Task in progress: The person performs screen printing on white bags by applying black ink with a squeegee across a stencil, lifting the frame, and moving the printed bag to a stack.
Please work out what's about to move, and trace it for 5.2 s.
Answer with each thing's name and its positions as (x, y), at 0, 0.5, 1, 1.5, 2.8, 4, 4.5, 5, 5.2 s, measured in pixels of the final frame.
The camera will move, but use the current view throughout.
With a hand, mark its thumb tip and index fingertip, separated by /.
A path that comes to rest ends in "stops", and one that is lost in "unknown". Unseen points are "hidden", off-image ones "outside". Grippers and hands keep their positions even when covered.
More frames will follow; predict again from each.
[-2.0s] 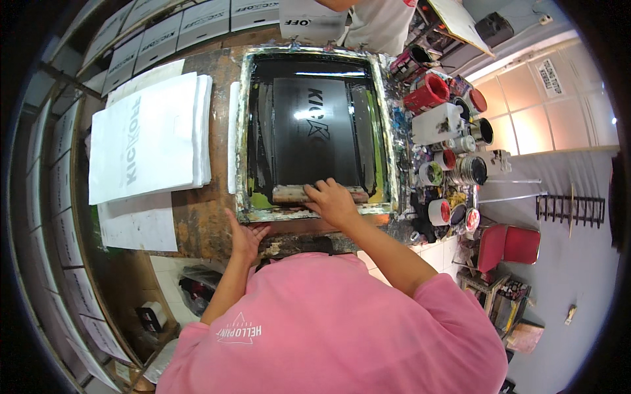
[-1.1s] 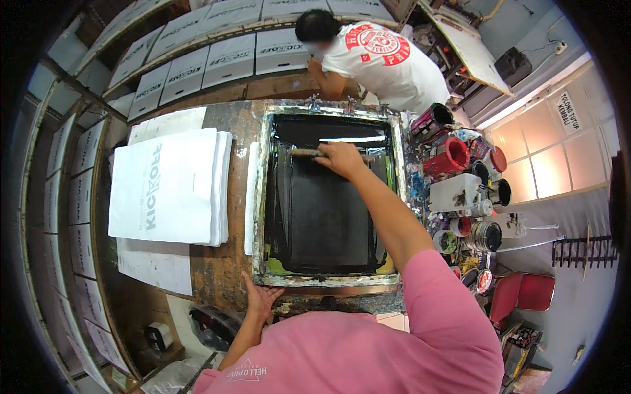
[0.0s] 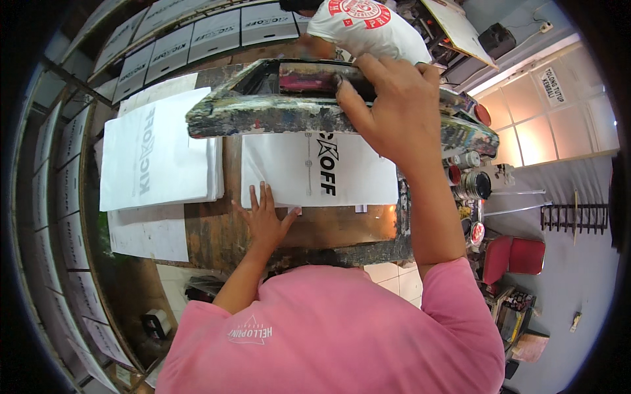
wooden squeegee: (340, 81) (332, 52) (330, 87) (321, 108) (321, 135) (345, 102) (341, 56) (340, 81) (342, 93)
ink-stained screen printing frame: (335, 98) (332, 80) (336, 99) (320, 153) (323, 147) (339, 112) (337, 78) (333, 96) (333, 104)
white KICKOFF bag: (317, 167) (280, 174) (185, 166) (188, 162) (188, 162) hidden hidden hidden hidden
white KICKOFF bag: hidden (316, 167) (316, 167) (316, 167) (316, 167) (316, 167) (322, 161) (204, 172) (175, 169)
left hand: (297, 209)/(268, 185) (206, 196)/(189, 173) (154, 166)/(125, 146) (240, 222)/(262, 220) (238, 227)/(258, 235) (295, 213)/(264, 189) (271, 180)/(266, 158) (132, 202)/(127, 192) (136, 182)/(113, 178)
right hand: (342, 85)/(364, 73) (350, 55)/(368, 45) (345, 94)/(365, 48) (327, 113)/(319, 101) (314, 144)/(312, 130) (342, 112)/(365, 99) (345, 63)/(368, 55) (348, 92)/(366, 70) (350, 107)/(369, 68)

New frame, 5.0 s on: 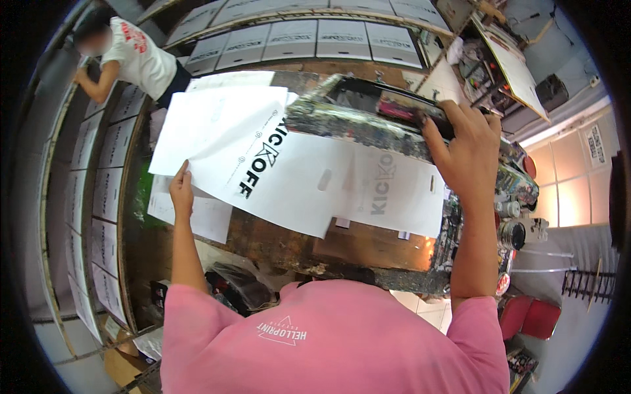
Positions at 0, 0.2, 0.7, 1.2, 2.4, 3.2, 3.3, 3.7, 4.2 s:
wooden squeegee: (419, 111) (418, 122) (387, 137) (382, 203) (382, 168) (419, 140) (419, 131) (423, 104) (424, 114)
ink-stained screen printing frame: (409, 123) (407, 130) (381, 170) (381, 170) (381, 170) (411, 143) (410, 137) (412, 122) (417, 129)
white KICKOFF bag: (264, 165) (238, 155) (239, 154) (239, 154) (239, 154) (239, 154) (239, 154) hidden hidden
white KICKOFF bag: (385, 187) (385, 187) (385, 187) (385, 187) (385, 187) (385, 187) (385, 187) (384, 181) (353, 177)
left hand: (187, 173)/(183, 163) (196, 155)/(174, 145) (288, 224)/(312, 230) (290, 226)/(314, 231) (289, 224)/(312, 235) (342, 231)/(324, 199) (345, 228)/(322, 197) (351, 220)/(328, 193) (282, 187)/(271, 167)
right hand: (425, 123)/(442, 107) (423, 136)/(444, 105) (387, 143)/(382, 131) (372, 212)/(374, 197) (374, 173)/(379, 167) (418, 146)/(436, 139) (420, 136)/(438, 131) (427, 109)/(445, 109) (432, 120)/(446, 111)

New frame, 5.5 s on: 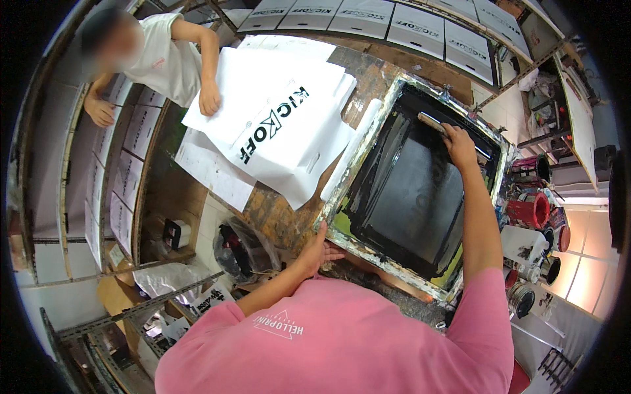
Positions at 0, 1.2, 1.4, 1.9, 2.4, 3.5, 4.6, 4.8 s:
wooden squeegee: (452, 137) (431, 161) (438, 147) (416, 247) (469, 192) (427, 224) (399, 237) (391, 248)
ink-stained screen printing frame: (416, 187) (423, 183) (423, 183) (435, 189) (455, 175) (433, 177) (424, 185) (424, 185)
white KICKOFF bag: hidden hidden hidden hidden (405, 217) (270, 144) stops
left hand: (322, 221)/(339, 232) (317, 220)/(333, 231) (315, 220)/(334, 230) (306, 224)/(340, 220) (365, 227)/(351, 192) (298, 205)/(329, 185) (314, 207)/(335, 217) (315, 206)/(335, 218)
right hand: (444, 141)/(444, 125) (418, 165)/(424, 151) (422, 149)/(430, 143) (406, 251)/(424, 236) (464, 201)/(488, 195) (428, 237)/(441, 210) (384, 244)/(391, 228) (379, 250)/(384, 235)

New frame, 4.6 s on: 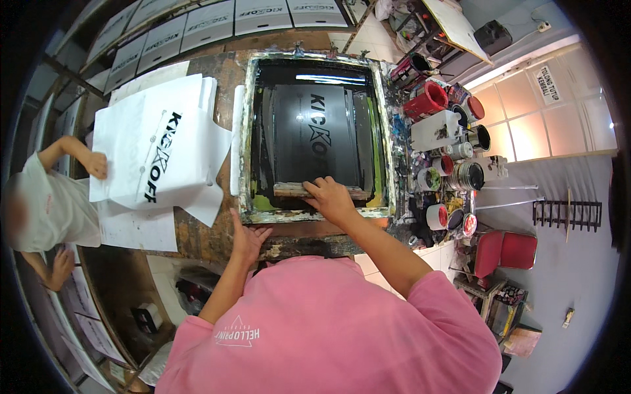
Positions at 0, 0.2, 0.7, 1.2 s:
wooden squeegee: (317, 191) (318, 206) (310, 98) (324, 196)
right hand: (309, 206)/(306, 188) (309, 214)/(305, 197) (299, 106)/(300, 96) (318, 202)/(322, 188)

